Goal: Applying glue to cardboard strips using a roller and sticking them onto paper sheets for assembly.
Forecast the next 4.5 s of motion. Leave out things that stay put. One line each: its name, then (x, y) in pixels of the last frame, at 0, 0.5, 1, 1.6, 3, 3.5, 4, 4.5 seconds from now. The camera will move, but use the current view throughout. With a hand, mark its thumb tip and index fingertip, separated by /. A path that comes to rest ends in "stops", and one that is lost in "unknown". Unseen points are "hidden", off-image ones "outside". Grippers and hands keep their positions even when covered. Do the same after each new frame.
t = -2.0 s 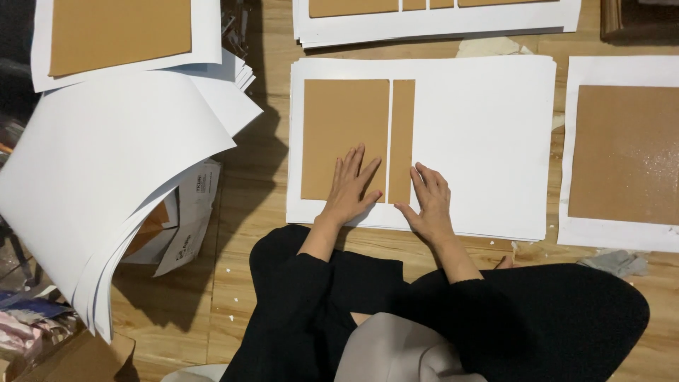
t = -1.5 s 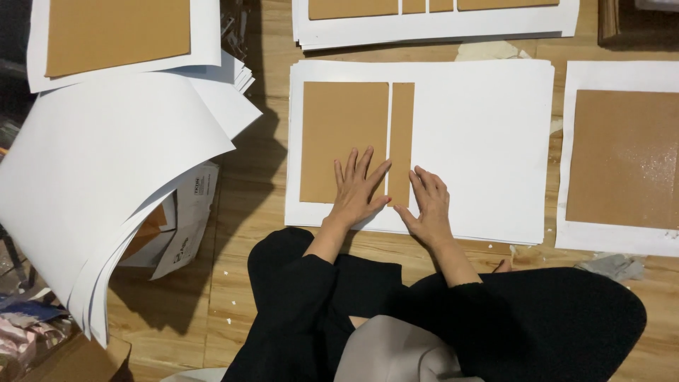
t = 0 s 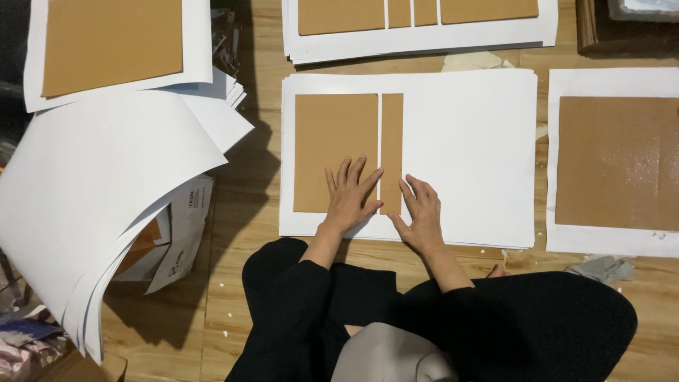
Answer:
narrow brown cardboard strip: (673, 163) (673, 163) (673, 163) (673, 163) (673, 163) outside outside (648, 161)
left hand: (383, 202)/(382, 170) (384, 203)/(381, 172) (386, 204)/(382, 171) (385, 203)/(382, 171) (346, 185)/(340, 172) (330, 179)/(332, 176) (335, 181)/(336, 177) (392, 190)/(394, 186)
right hand: (386, 214)/(400, 181) (387, 216)/(400, 183) (388, 215)/(400, 182) (389, 214)/(400, 181) (483, 181)/(493, 166) (655, 205)/(674, 221) (651, 206)/(671, 212) (631, 202)/(652, 205)

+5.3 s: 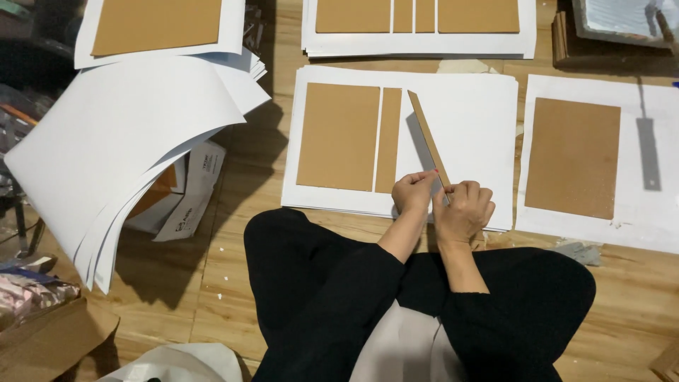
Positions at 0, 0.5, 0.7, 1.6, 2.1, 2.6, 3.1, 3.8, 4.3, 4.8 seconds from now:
narrow brown cardboard strip: (430, 141) (428, 149) (427, 146) (412, 146) (407, 143) stops
left hand: (436, 176)/(431, 178) (428, 176)/(424, 179) (419, 177)/(415, 177) (391, 160)/(390, 141) (399, 173)/(398, 144) stops
right hand: (447, 195)/(450, 195) (434, 198)/(436, 199) (434, 193)/(440, 190) (421, 171)/(423, 169) (417, 166)/(419, 167) (416, 168)/(420, 164) (411, 167)/(418, 156) stops

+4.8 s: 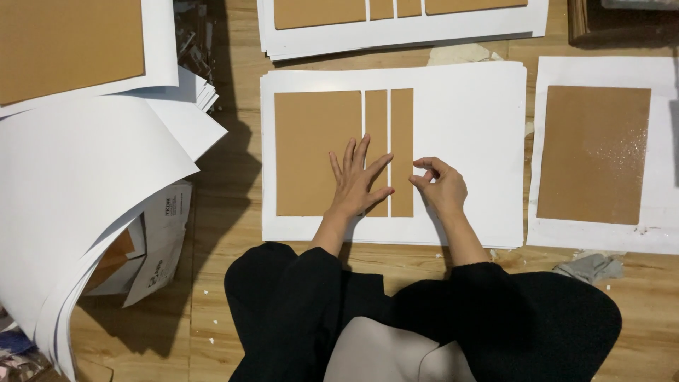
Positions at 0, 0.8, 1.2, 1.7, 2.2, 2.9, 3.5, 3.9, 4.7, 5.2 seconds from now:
left hand: (397, 188)/(391, 155) (396, 189)/(391, 155) (343, 178)/(333, 159) (320, 223)/(317, 239) (372, 225)/(361, 194) (371, 216)/(360, 191) (370, 218)/(360, 194) (371, 217)/(361, 193) (396, 219)/(386, 185) (396, 215)/(387, 186)
right hand: (410, 179)/(416, 164) (409, 178)/(416, 164) (445, 187)/(450, 176) (424, 243)/(425, 252) (393, 226)/(414, 197) (385, 216)/(407, 190) (383, 217)/(407, 192) (384, 217)/(407, 192) (404, 216)/(418, 192) (403, 214)/(415, 192)

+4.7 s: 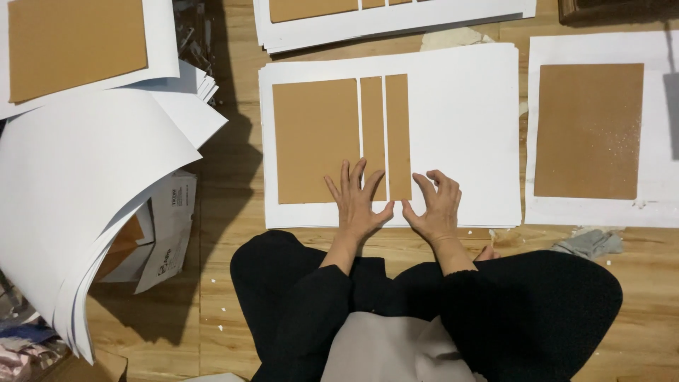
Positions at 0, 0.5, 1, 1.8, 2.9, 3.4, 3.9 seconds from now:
narrow brown cardboard strip: (398, 137) (397, 135) (398, 133) (413, 138) stops
large brown cardboard panel: (589, 131) (589, 131) (589, 131) (589, 131) (595, 102) (560, 108) (512, 122)
left hand: (394, 204)/(383, 170) (393, 200)/(384, 171) (394, 200)/(380, 167) (510, 196)/(515, 180) (625, 133)/(583, 155) (562, 140)/(541, 144) (465, 149)/(454, 149)
right hand: (402, 201)/(414, 177) (401, 199)/(412, 177) (407, 195)/(415, 174) (647, 184)/(640, 192) (635, 165)/(637, 168) (563, 170)/(571, 169) (568, 147)/(570, 155)

